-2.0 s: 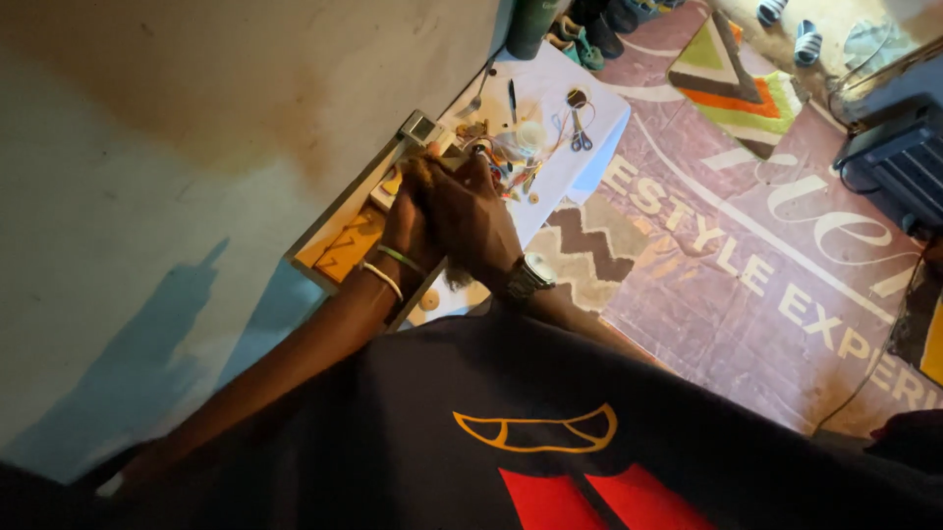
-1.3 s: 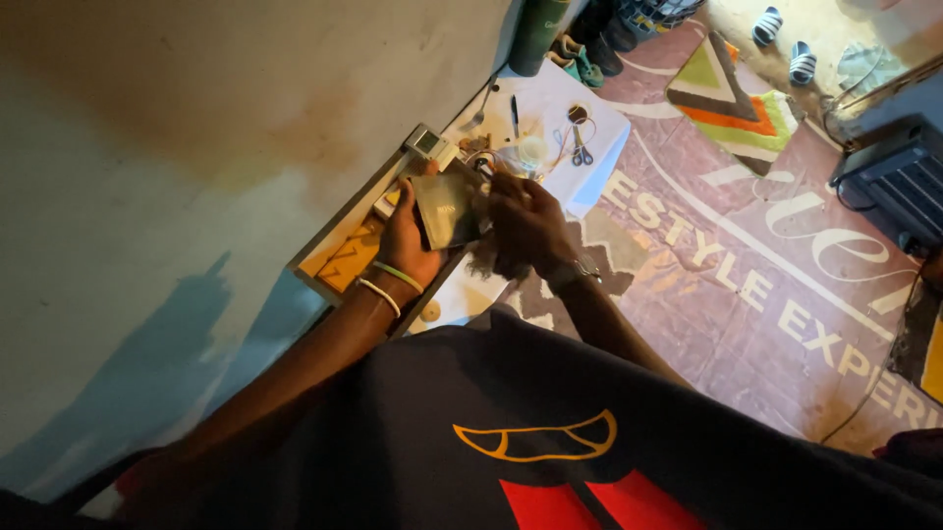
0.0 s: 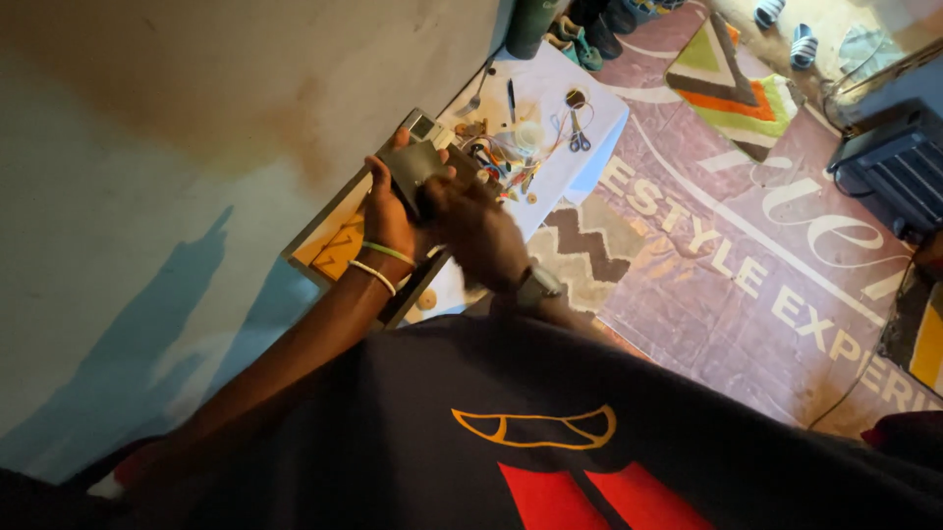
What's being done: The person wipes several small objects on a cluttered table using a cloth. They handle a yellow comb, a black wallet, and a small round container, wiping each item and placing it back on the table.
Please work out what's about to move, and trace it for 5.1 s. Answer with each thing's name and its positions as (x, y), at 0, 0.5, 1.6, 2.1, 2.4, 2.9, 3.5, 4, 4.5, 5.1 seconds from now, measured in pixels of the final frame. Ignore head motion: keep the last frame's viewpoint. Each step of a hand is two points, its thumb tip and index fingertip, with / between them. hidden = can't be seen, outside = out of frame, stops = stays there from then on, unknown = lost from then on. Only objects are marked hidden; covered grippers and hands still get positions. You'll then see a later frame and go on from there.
black BOSS wallet: (415, 174) (428, 189) (419, 199) (426, 209) (415, 199) (419, 191) (409, 180) (408, 198) (419, 209) (431, 227)
brown cloth: (439, 199) (502, 248) (506, 241) (465, 213) (456, 252) (414, 238) (415, 202) (406, 244) (471, 261) (468, 195)
left hand: (365, 153)/(401, 129) (377, 151)/(413, 139) (404, 195)/(405, 196) (404, 180)/(413, 176) (362, 165)/(405, 149) (367, 160)/(404, 144) (393, 172)/(410, 171) (340, 179)/(398, 155) (355, 175)/(398, 182) (420, 196)/(440, 207)
right hand: (425, 219)/(420, 186) (486, 201)/(499, 187) (504, 189)/(503, 180) (458, 214)/(462, 196) (438, 229)/(431, 205) (419, 256)/(412, 237) (412, 229)/(398, 186) (405, 265)/(392, 227) (448, 225)/(460, 182) (452, 216)/(456, 184)

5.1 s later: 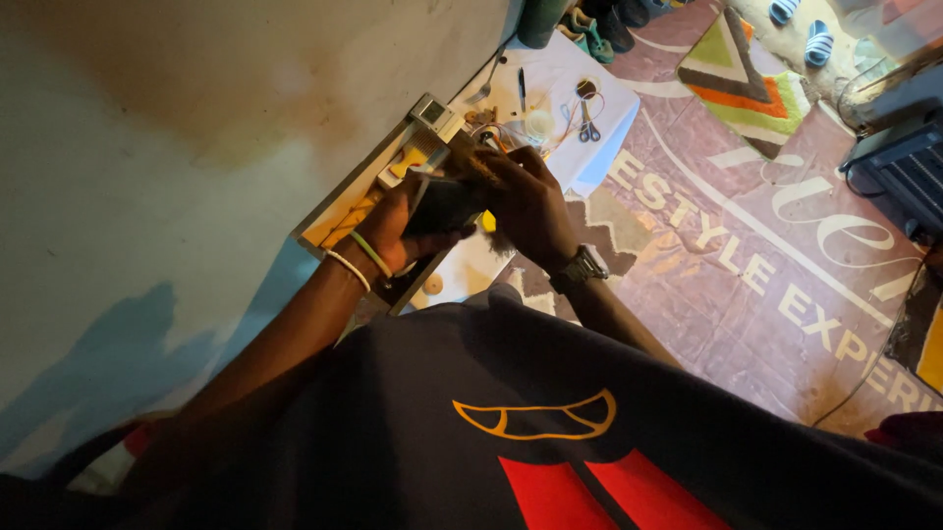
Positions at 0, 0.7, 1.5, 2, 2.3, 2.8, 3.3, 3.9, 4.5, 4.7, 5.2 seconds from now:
black BOSS wallet: (443, 206) (432, 195) (444, 200) (432, 195) (433, 191) (443, 177) (442, 182) (439, 189) (431, 197) stops
brown cloth: (483, 174) (466, 174) (478, 170) (524, 210) (523, 226) (434, 203) (449, 214) (524, 246) (462, 176) (485, 275) (458, 277)
left hand: (433, 174)/(453, 186) (433, 199)/(444, 184) (416, 149)/(452, 173) (398, 159)/(424, 153) (396, 163)/(429, 145) (421, 166)/(448, 156) (398, 155)/(442, 150) (385, 151)/(433, 147) (407, 157)/(435, 156) (398, 160)/(435, 160) (418, 167)/(450, 168)
right hand: (467, 195)/(472, 161) (454, 194)/(451, 170) (469, 187)/(472, 157) (547, 157)/(529, 150) (524, 156)/(521, 150) (438, 216)/(426, 190) (434, 231)/(429, 204) (512, 213)/(502, 191) (453, 197)/(451, 172) (455, 214)/(452, 190) (420, 212)/(415, 179)

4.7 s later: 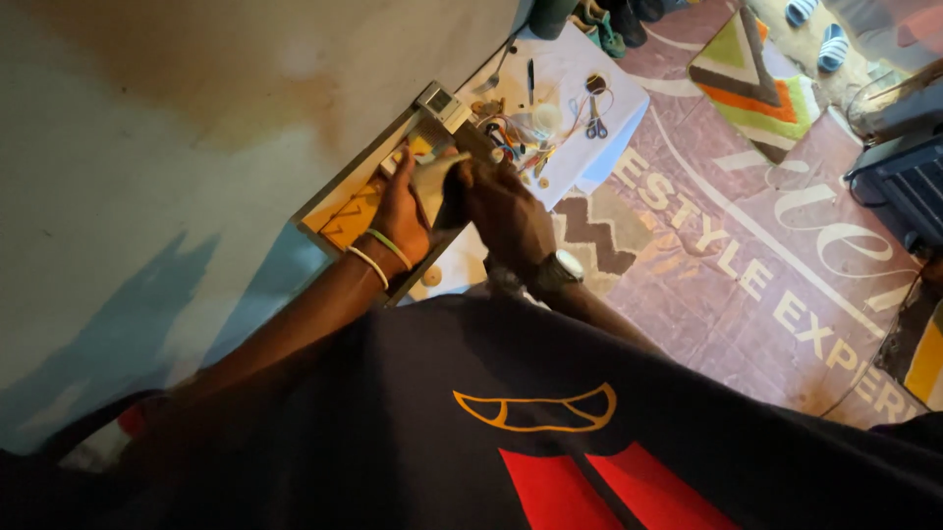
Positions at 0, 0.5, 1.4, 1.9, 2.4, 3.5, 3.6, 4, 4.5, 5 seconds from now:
black BOSS wallet: (439, 188) (442, 183) (448, 173) (457, 194) (461, 168) (461, 179) (465, 177) (471, 180) (468, 191) (464, 191)
brown cloth: (494, 265) (468, 265) (492, 244) (505, 211) (457, 192) (488, 185) (475, 202) (464, 198) (472, 188) (515, 231)
left hand: (412, 145)/(449, 147) (430, 153)/(462, 156) (426, 141)/(429, 156) (452, 165)/(453, 180) (449, 178)/(450, 187) (455, 200)/(455, 196) (463, 210)/(455, 200) (453, 201)/(470, 200) (445, 210)/(452, 208) (443, 169)/(464, 204)
right hand: (466, 202)/(465, 178) (432, 198)/(429, 164) (471, 189)/(503, 138) (487, 181)/(491, 163) (474, 200)/(479, 184) (497, 200)/(482, 177) (465, 215)/(456, 185) (474, 215)/(460, 205) (475, 208)/(468, 187) (515, 174)/(530, 148)

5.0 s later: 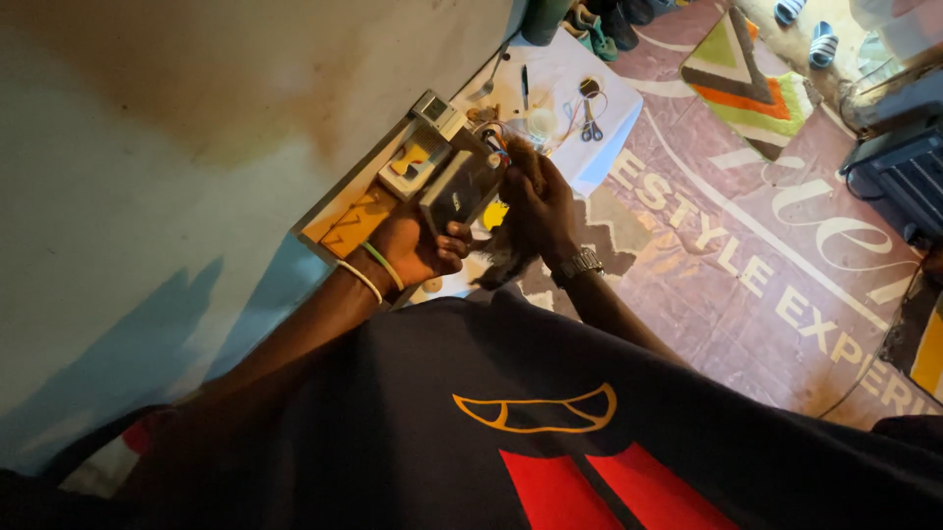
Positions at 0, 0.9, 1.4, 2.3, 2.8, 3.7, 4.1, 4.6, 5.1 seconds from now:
black BOSS wallet: (458, 197) (444, 178) (461, 166) (442, 180) (456, 180) (484, 192) (467, 194) (477, 195) (501, 204)
brown cloth: (510, 236) (492, 176) (533, 200) (472, 166) (528, 238) (527, 212) (492, 252) (511, 233) (530, 252)
left hand: (436, 177)/(459, 211) (409, 148)/(453, 163) (475, 176)/(465, 175) (463, 216)/(460, 193) (447, 142)/(460, 146) (465, 213)/(470, 200) (461, 212)/(465, 207) (470, 210)/(474, 192) (498, 202)/(484, 215)
right hand: (508, 179)/(523, 154) (490, 179)/(490, 161) (529, 160)/(540, 133) (468, 180)/(462, 153) (511, 189)/(519, 180) (516, 182)/(526, 132) (479, 214)/(485, 189) (498, 213)/(496, 164) (524, 190)/(528, 166)

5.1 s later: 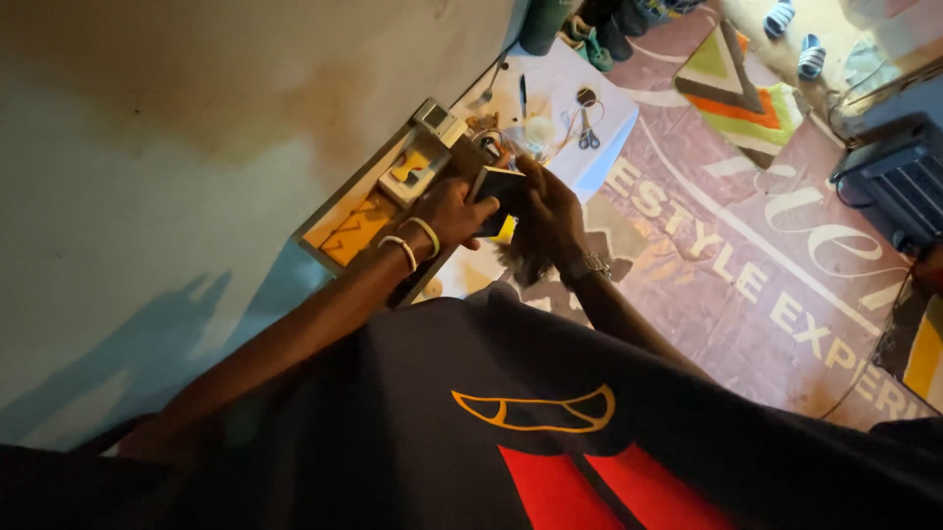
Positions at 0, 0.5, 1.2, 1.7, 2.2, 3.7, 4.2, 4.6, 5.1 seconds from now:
black BOSS wallet: (498, 199) (501, 192) (482, 182) (469, 210) (443, 191) (424, 223) (441, 197) (396, 217) (382, 206)
brown cloth: (528, 247) (527, 237) (500, 212) (510, 240) (515, 239) (486, 289) (487, 268) (573, 292) (572, 323)
left hand: (496, 197)/(481, 210) (519, 197)/(508, 204) (466, 174)/(476, 198) (467, 188)/(461, 194) (454, 191)/(417, 170) (429, 230)/(403, 218) (423, 212)/(414, 212) (370, 223)/(376, 224) (358, 215)/(366, 215)
right hand: (522, 185)/(526, 160) (531, 179)/(542, 160) (482, 215)/(467, 200) (498, 207)/(488, 182) (506, 187)/(511, 169) (462, 226)/(463, 244) (473, 216)/(468, 227) (580, 247)/(566, 243) (550, 279)/(554, 294)

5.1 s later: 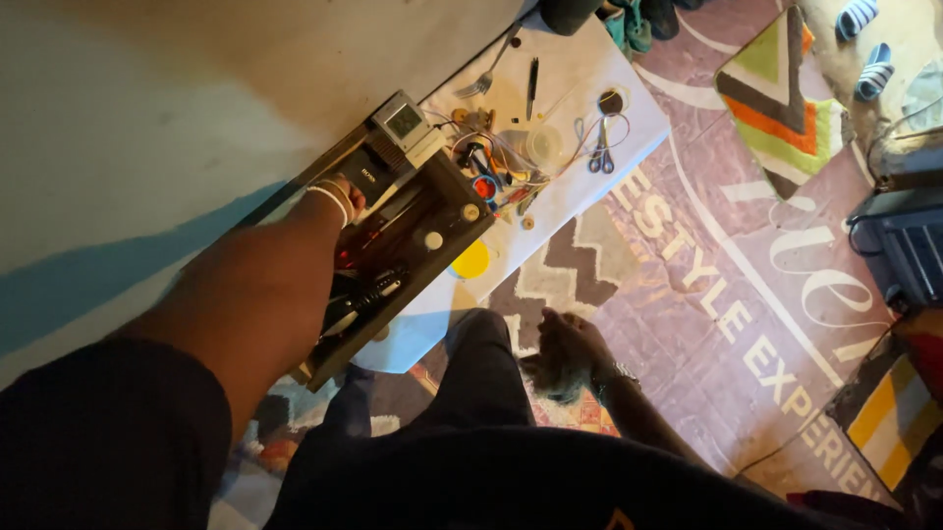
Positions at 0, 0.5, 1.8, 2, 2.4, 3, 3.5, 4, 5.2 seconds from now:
black BOSS wallet: (367, 175) (379, 166) (416, 142) stops
brown cloth: (553, 368) (545, 358) (473, 324) (461, 339) (439, 352) (452, 318) (497, 304) (485, 333) (524, 281)
small round blue and red container: (483, 187) (483, 187) (483, 187) (483, 187) (483, 176) (523, 153) (561, 215) (529, 292) (494, 324)
left hand: (339, 179)/(348, 179) (358, 153)/(358, 162) (502, 274)/(501, 271) (472, 328)/(487, 327) (444, 342)/(441, 350) (457, 298)/(446, 309) (522, 221)/(523, 234) (504, 246)/(500, 233) (490, 239)/(506, 232)
right hand: (539, 318)/(539, 329) (534, 309)/(534, 319) (537, 241)/(528, 259) (521, 217)/(526, 203) (475, 195)/(466, 171) (502, 172)/(516, 151) (566, 223)/(548, 199) (518, 314)/(505, 301) (485, 316)/(522, 265)

